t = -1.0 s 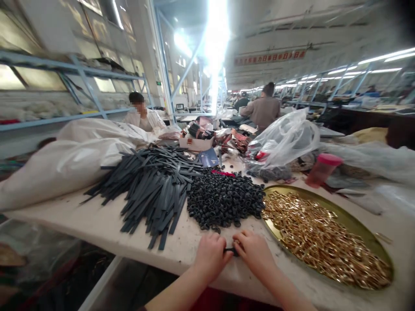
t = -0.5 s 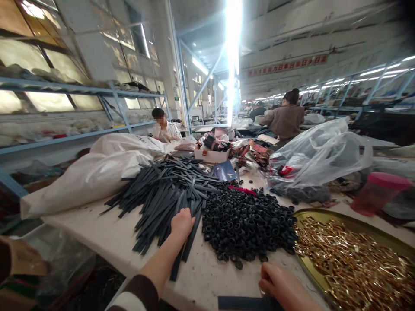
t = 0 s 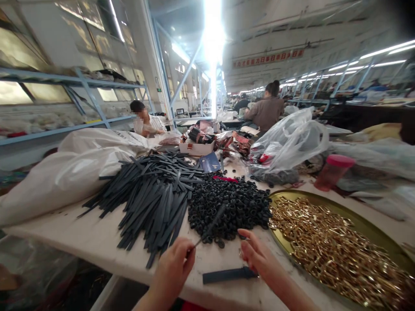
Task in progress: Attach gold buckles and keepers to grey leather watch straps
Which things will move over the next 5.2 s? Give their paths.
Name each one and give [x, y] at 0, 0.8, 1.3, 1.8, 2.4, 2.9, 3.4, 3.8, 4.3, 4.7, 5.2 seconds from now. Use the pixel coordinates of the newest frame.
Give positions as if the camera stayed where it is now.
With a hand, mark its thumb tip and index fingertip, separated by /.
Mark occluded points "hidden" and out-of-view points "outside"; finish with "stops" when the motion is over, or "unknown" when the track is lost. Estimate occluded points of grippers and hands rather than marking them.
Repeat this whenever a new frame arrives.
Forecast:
grey leather watch strap: [207, 231] [214, 302] [215, 279] [211, 268] [220, 269] [230, 276] [235, 284] outside [240, 303] [235, 275] [225, 255]
gold buckle: [242, 253] [242, 253] [242, 253] [242, 253] [242, 253] [242, 253] [242, 253] [242, 253] [242, 253] [242, 253] [249, 238]
dark keeper loop: hidden hidden hidden hidden hidden [264, 222] [251, 254] [246, 271] [241, 298] [238, 291] [234, 282]
left hand: [189, 246]/[191, 246] [216, 281]/[219, 280] [218, 271]/[223, 273] [214, 267]/[219, 259] [227, 270]/[229, 267] [234, 280]/[236, 274] [241, 279]/[247, 282] [240, 309]/[251, 302] outside [235, 278]/[237, 281] [227, 254]/[229, 269]
right hand: [242, 239]/[239, 236] outside/[241, 288] [243, 249]/[241, 248] [255, 235]/[258, 238] [280, 224]/[278, 225] [268, 226]/[266, 229] [253, 251]/[247, 247] [247, 267]/[242, 268] [244, 297]/[242, 293] [249, 264]/[247, 268] [250, 243]/[247, 246]

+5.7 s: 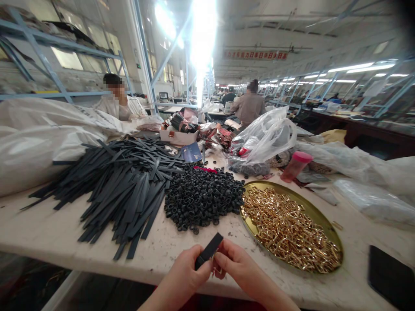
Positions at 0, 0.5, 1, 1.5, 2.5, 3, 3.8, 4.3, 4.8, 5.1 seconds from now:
grey leather watch strap: [204, 255] [205, 279] [212, 287] [210, 278] outside [204, 254] [198, 231] [208, 240] [209, 250] [205, 252]
gold buckle: [221, 244] [219, 264] [209, 281] [209, 275] [210, 291] [207, 261] hidden hidden [210, 254] [207, 256]
dark keeper loop: hidden hidden hidden hidden hidden hidden [220, 227] [218, 239] [215, 252] [212, 257]
left hand: [211, 259]/[211, 265] [203, 274]/[206, 287] [211, 284]/[210, 297] [212, 280]/[210, 290] [211, 303]/outside [210, 267]/[205, 264] [204, 238]/[203, 246] [212, 246]/[213, 255] [212, 256]/[216, 253] [207, 256]/[207, 249]
right hand: [213, 257]/[209, 257] [221, 266]/[219, 261] [212, 278]/[211, 282] [217, 266]/[213, 273] [215, 305]/[212, 307] [215, 258]/[210, 271] [221, 226]/[218, 227] [220, 232]/[220, 241] [218, 243]/[217, 246] [224, 237]/[213, 250]

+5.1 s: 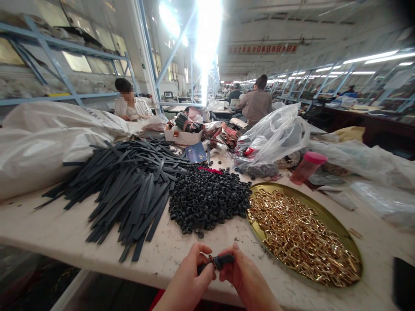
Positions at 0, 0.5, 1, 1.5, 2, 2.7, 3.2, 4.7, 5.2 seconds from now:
grey leather watch strap: [211, 265] [203, 284] [211, 278] [217, 288] [213, 250] [204, 250] stops
grey leather watch strap: hidden hidden hidden hidden hidden hidden [147, 244] [219, 288] hidden
gold buckle: [212, 263] [215, 274] hidden hidden hidden hidden [234, 247] stops
dark keeper loop: [217, 263] [219, 270] [220, 277] [222, 284] [219, 247] [225, 246] [228, 246] stops
dark keeper loop: hidden hidden hidden hidden hidden hidden [238, 213] [228, 273] hidden
left hand: [212, 263]/[212, 256] [207, 283]/[205, 281] [213, 288]/[214, 280] [214, 295]/[215, 275] [209, 250]/[210, 241] [156, 229]/[153, 233] [152, 233]/[147, 230] unknown
right hand: [230, 246]/[218, 258] [212, 285]/[209, 286] [218, 270]/[218, 262] [225, 279]/[216, 272] [222, 246]/[218, 246] [221, 247]/[218, 242] [242, 218]/[236, 214] [224, 278]/[223, 271] [258, 221]/[254, 223]

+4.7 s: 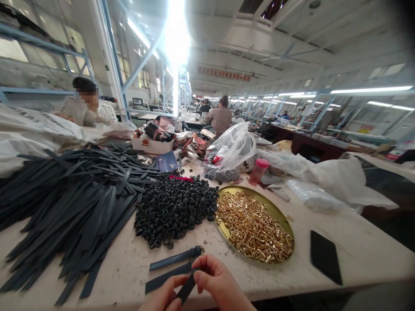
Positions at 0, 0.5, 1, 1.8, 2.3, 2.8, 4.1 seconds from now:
grey leather watch strap: [184, 292] hidden hidden [175, 264] [176, 277] [184, 275] [156, 267]
gold buckle: hidden hidden hidden [192, 261] [184, 269] [186, 269] hidden
right hand: [188, 280]/[190, 275] [223, 222]/[220, 225] [220, 223]/[214, 226] [184, 284]/[182, 251] [189, 263]/[187, 260] [188, 268]/[187, 274] [175, 243]/[172, 253]

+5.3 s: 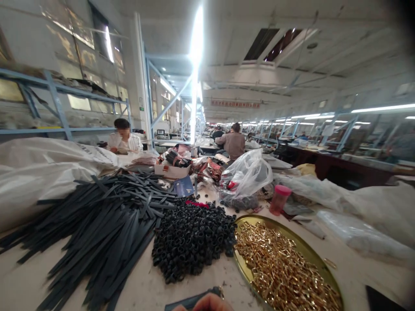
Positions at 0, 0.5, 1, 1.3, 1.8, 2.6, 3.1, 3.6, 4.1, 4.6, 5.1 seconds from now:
grey leather watch strap: hidden hidden hidden outside outside [191, 296] [191, 296] [198, 289] stops
grey leather watch strap: hidden hidden hidden hidden hidden hidden hidden outside outside [200, 281] [209, 252]
gold buckle: hidden hidden hidden outside hidden hidden hidden hidden [222, 290] stops
dark keeper loop: hidden hidden hidden hidden hidden hidden hidden hidden [226, 257] [214, 261] [216, 258]

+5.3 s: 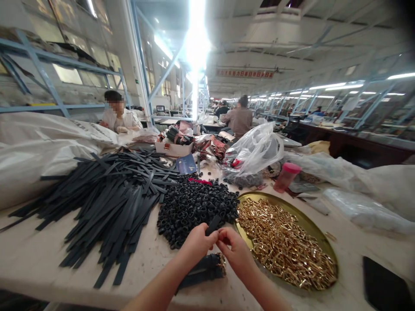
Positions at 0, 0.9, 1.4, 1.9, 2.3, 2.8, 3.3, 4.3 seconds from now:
grey leather watch strap: [213, 225] [212, 219] [213, 246] [206, 301] [210, 286] [210, 289] [211, 265] [202, 271]
dark keeper loop: [219, 231] [226, 233] [230, 243] [222, 263] [212, 283] hidden hidden hidden
left hand: [216, 232]/[213, 236] [209, 223]/[210, 225] [215, 245]/[217, 254] [213, 283]/[221, 287] [207, 294]/[214, 300] [210, 281]/[213, 271] [212, 259]/[215, 269] [212, 277]/[210, 277]
right hand: [218, 239]/[219, 242] [227, 232]/[225, 228] [231, 239]/[225, 233] [226, 260]/[225, 267] [214, 270]/[214, 276] [210, 270]/[210, 277] [248, 221]/[248, 221] [215, 263]/[207, 271]

